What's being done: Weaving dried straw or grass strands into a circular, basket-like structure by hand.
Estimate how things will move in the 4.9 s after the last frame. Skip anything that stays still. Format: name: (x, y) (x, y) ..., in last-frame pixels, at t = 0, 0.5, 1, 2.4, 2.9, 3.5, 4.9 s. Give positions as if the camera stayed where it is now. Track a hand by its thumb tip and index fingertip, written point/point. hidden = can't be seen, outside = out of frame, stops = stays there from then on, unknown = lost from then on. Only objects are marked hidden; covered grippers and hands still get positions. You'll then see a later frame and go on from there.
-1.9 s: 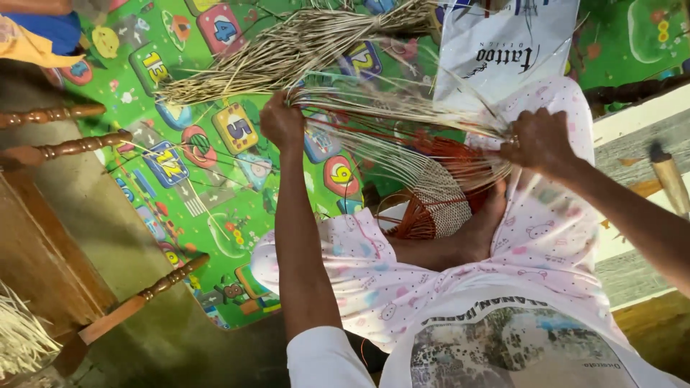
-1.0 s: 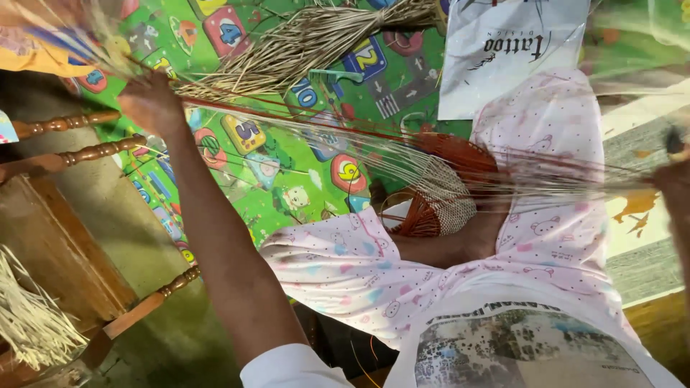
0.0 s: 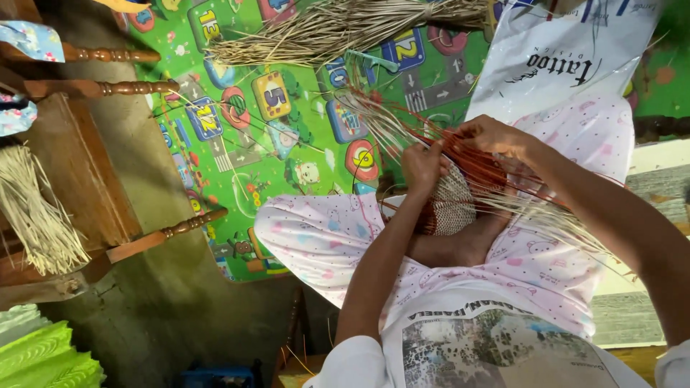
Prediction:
left hand: (438, 143)/(440, 159) (377, 102)/(338, 93) (442, 150)/(443, 136) (458, 140)/(455, 128) (462, 115)/(461, 110) (456, 138)/(447, 134) (454, 134)/(451, 132)
right hand: (455, 146)/(452, 145) (465, 145)/(459, 141) (459, 144)/(452, 138) (512, 64)/(491, 81) (459, 137)/(460, 133) (453, 153)/(456, 148) (570, 11)/(567, 14)

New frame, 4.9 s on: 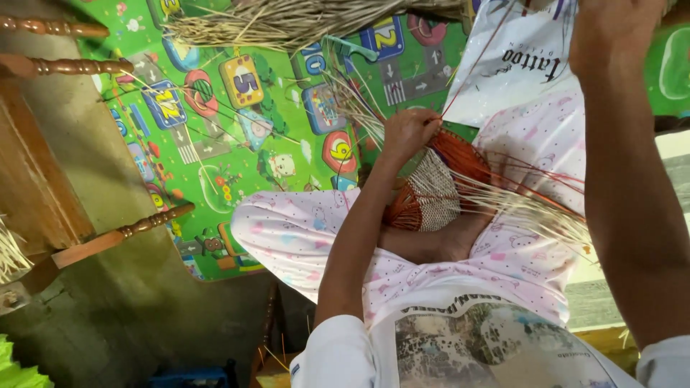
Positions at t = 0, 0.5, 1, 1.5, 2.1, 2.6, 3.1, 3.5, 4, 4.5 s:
red and cream woven straw basket with loose strands: (433, 185) (436, 179) (437, 181) (431, 183) (423, 187) (424, 187) (431, 181) (441, 189) (447, 199) (453, 214)
left hand: (441, 119)/(437, 117) (436, 126)/(429, 123) (439, 144)/(430, 146) (383, 198)/(380, 202) (360, 184)/(357, 182) (388, 210)/(389, 206) (384, 213)/(382, 214) (392, 219)/(391, 220) (418, 222)/(406, 220) (327, 199)/(322, 201)
right hand: outside (447, 129)/(440, 125) (441, 129)/(440, 118) (426, 130)/(425, 118) (397, 177)/(396, 176) (389, 170)/(391, 167) (400, 229)/(388, 223) (407, 223)/(402, 225) (409, 218)/(397, 217) (416, 221)/(401, 216)

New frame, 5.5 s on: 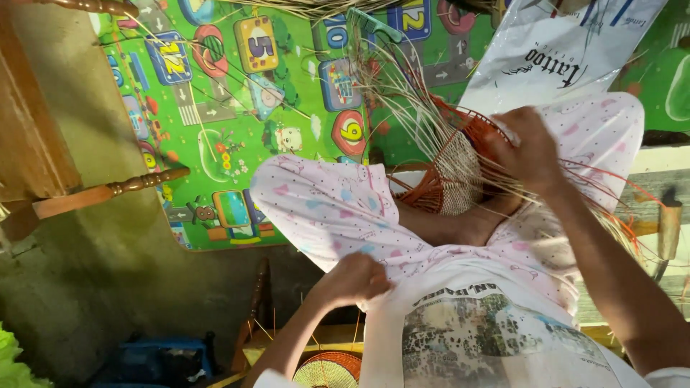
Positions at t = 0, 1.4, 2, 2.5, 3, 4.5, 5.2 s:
left hand: (388, 283)/(375, 289) (427, 167)/(428, 160) (427, 159)/(429, 159) (427, 165)/(428, 158) (426, 161)/(429, 159) (445, 159)/(435, 159) (442, 154)/(437, 154)
right hand: (487, 144)/(488, 123) (443, 182)/(443, 179) (430, 161)/(435, 166) (420, 154)/(420, 158) (429, 161)/(435, 166) (436, 143)/(446, 132) (439, 153)/(445, 139)

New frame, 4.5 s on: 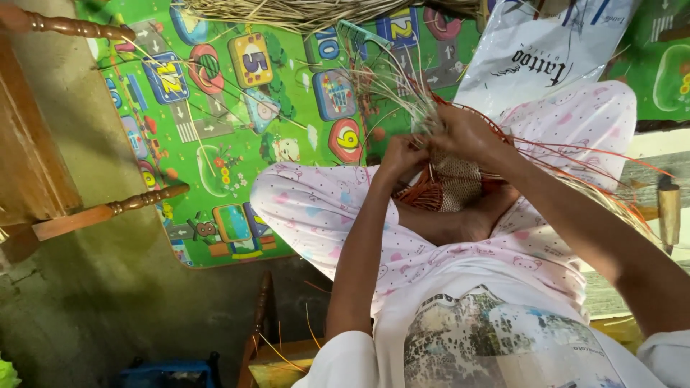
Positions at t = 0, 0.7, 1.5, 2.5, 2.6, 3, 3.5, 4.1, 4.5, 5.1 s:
left hand: (436, 156)/(426, 156) (432, 152)/(428, 152) (430, 140)/(427, 149) (431, 144)/(424, 149) (431, 144)/(425, 147) (442, 146)/(432, 151) (437, 146)/(428, 152) (432, 143)/(430, 145) (437, 143)/(432, 143) (438, 141)/(425, 153)
right hand: (426, 140)/(435, 129) (429, 149)/(435, 136) (424, 140)/(431, 138) (429, 147)/(436, 138) (424, 147)/(431, 141) (425, 124)/(444, 119) (445, 156)/(463, 153) (435, 156)/(451, 148) (436, 135)/(438, 116) (439, 152)/(460, 151)

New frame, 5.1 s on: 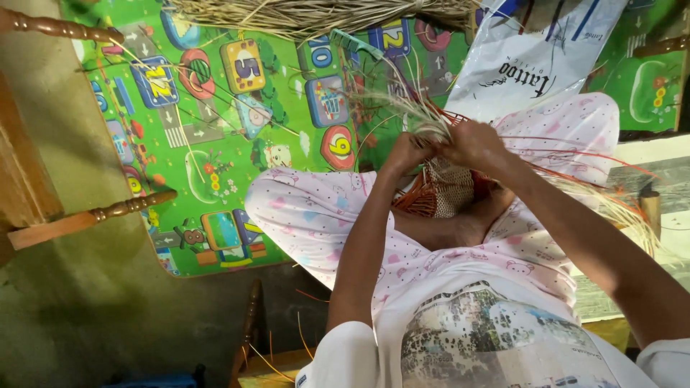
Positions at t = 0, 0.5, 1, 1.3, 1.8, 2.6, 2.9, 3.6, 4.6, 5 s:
left hand: (436, 145)/(423, 156) (439, 146)/(430, 149) (436, 139)/(426, 148) (443, 145)/(436, 147) (437, 140)/(423, 151) (435, 139)/(427, 151) (448, 140)/(427, 150) (446, 141)/(441, 148) (437, 140)/(432, 147) (446, 141)/(432, 152)
right hand: (438, 155)/(458, 154) (435, 134)/(440, 115) (429, 147)/(437, 142) (449, 158)/(468, 153) (434, 140)/(447, 134) (436, 144)/(443, 137) (450, 146)/(461, 147) (451, 152)/(472, 155) (440, 141)/(445, 131) (455, 145)/(472, 145)

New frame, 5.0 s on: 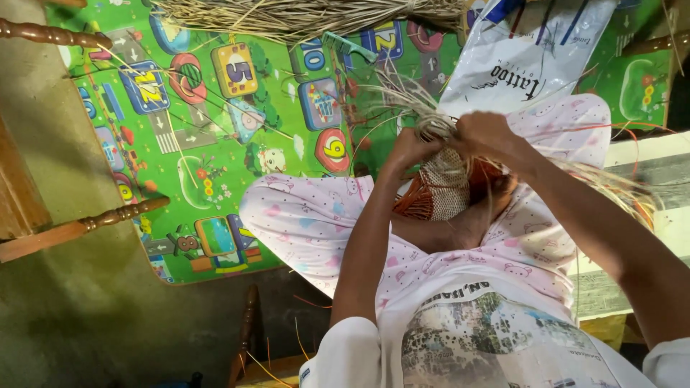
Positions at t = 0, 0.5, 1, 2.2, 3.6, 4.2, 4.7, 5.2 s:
left hand: (442, 143)/(428, 154) (439, 137)/(426, 148) (439, 135)/(436, 137) (449, 143)/(435, 146) (449, 136)/(442, 139) (449, 140)/(441, 144) (444, 134)/(434, 144) (447, 135)/(439, 138)
right hand: (450, 146)/(467, 145) (443, 140)/(454, 142) (441, 126)/(449, 114) (458, 147)/(471, 145) (459, 139)/(472, 136) (457, 135)/(475, 136) (449, 135)/(457, 130) (456, 126)/(459, 124)

